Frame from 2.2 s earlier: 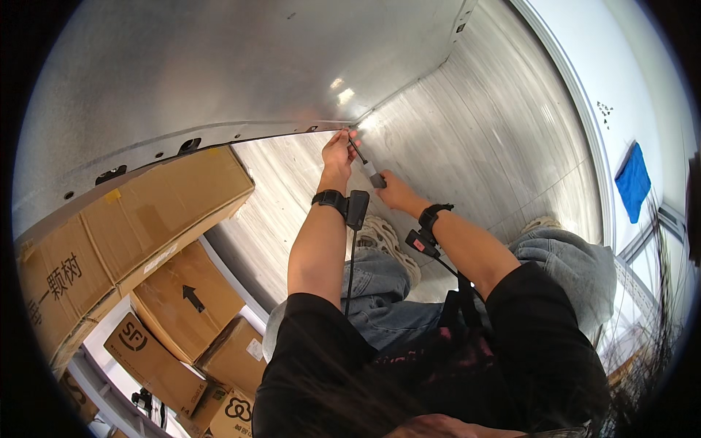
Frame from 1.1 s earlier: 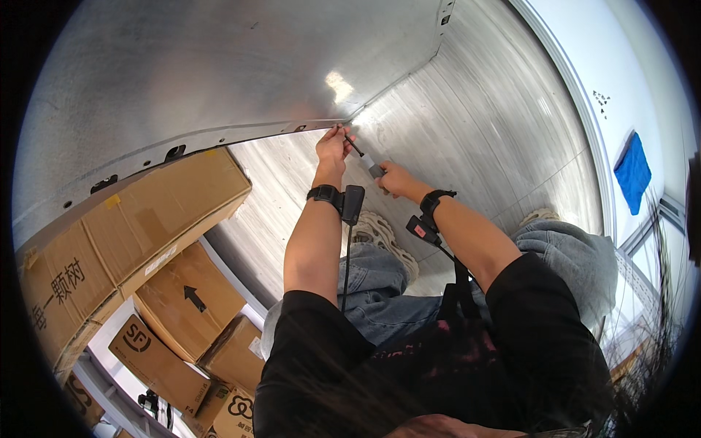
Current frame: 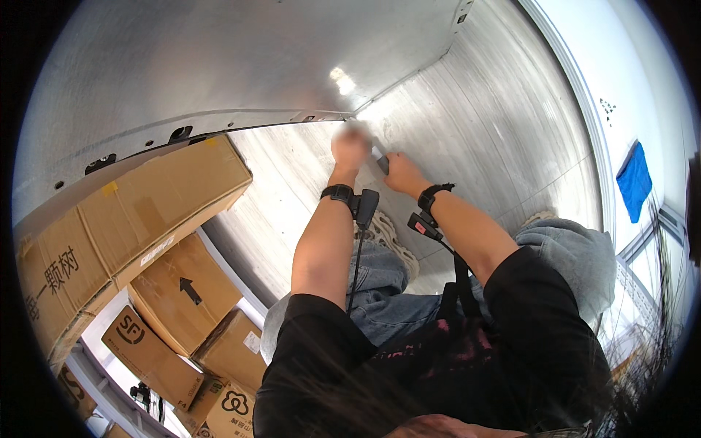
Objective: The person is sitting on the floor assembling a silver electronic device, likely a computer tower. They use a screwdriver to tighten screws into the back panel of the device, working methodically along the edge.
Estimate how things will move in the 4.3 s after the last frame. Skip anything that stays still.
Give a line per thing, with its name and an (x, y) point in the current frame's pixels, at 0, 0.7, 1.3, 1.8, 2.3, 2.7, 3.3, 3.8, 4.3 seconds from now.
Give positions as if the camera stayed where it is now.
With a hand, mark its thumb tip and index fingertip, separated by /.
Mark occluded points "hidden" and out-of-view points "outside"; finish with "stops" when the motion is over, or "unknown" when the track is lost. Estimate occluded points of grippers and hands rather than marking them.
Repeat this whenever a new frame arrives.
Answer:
left hand: (359, 135)/(359, 133) (382, 146)/(375, 141) stops
right hand: (388, 176)/(388, 159) (389, 174)/(390, 162) (388, 176)/(390, 160) (385, 181)/(391, 161) (383, 181)/(389, 164) (387, 178)/(390, 162) (391, 181)/(393, 164) (392, 182)/(391, 173) (393, 177)/(391, 165)

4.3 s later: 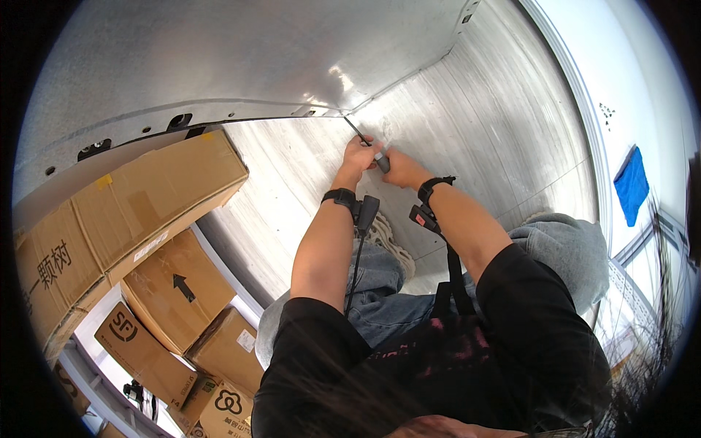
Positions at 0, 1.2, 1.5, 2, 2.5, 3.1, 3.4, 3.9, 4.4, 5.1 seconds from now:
gray-handled screwdriver: (376, 154) (381, 156) (420, 144) (518, 144) (516, 147) (503, 146) (469, 131) (453, 130) (438, 119) (436, 115)
left hand: (381, 145)/(373, 140) (353, 118)/(355, 123) (391, 101)/(391, 105) (537, 85)/(536, 84) (586, 111)/(585, 108) (560, 104)/(559, 100) (448, 94)/(443, 93) (433, 96)/(437, 101) (417, 83)/(421, 87) (412, 80)/(414, 83)
right hand: (389, 176)/(387, 164) (394, 182)/(399, 165) (428, 166)/(430, 153) (514, 160)/(515, 155) (513, 162)/(511, 161) (500, 157)/(500, 157) (473, 152)/(472, 148) (461, 154)/(459, 143) (448, 145)/(451, 133) (446, 139)/(448, 131)

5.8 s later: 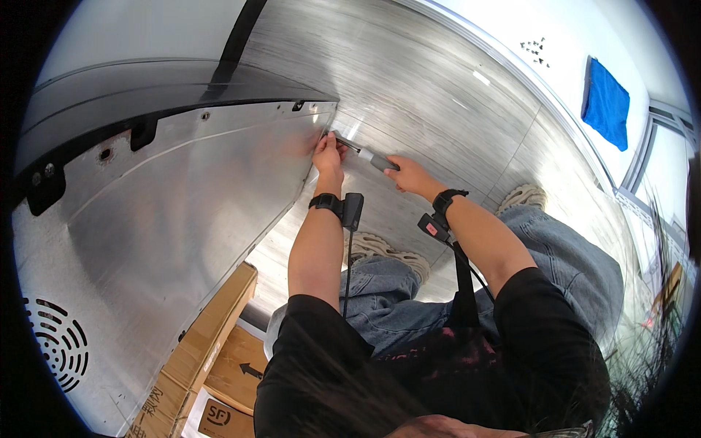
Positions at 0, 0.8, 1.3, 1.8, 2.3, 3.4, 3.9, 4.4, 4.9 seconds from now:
left hand: (331, 132)/(335, 133) (363, 142)/(361, 154) (367, 146)/(360, 150) (363, 146)/(360, 149) (366, 145)/(362, 148) (364, 148)/(361, 150) (364, 148)/(362, 151) (358, 146)/(355, 151) (338, 142)/(341, 145)
right hand: (386, 171)/(386, 162) (391, 174)/(391, 158) (393, 176)/(390, 159) (386, 182)/(387, 163) (382, 185)/(385, 166) (380, 185)/(385, 168) (383, 184)/(383, 168) (388, 180)/(387, 164) (395, 181)/(393, 165)

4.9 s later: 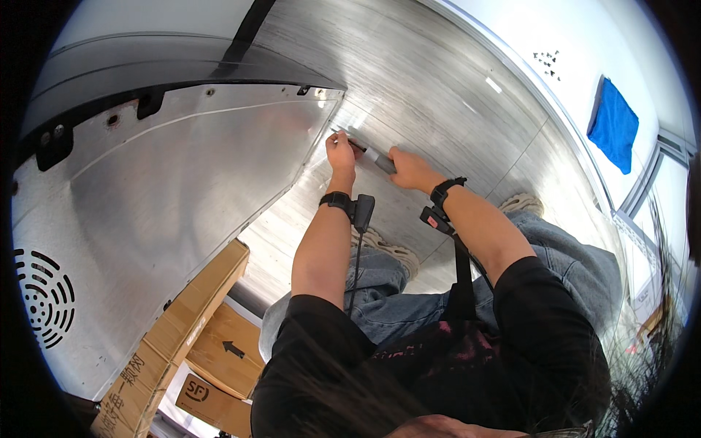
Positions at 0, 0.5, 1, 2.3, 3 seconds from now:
gray-handled screwdriver: (371, 154) (419, 137) (471, 111) stops
left hand: (341, 130)/(344, 134) (385, 94)/(393, 98) (474, 54)/(472, 57) (468, 56)/(473, 63) (448, 52)/(448, 57)
right hand: (393, 175)/(393, 159) (437, 164)/(440, 147) (474, 140)/(482, 126) (466, 141)/(464, 134) (474, 138)/(471, 140)

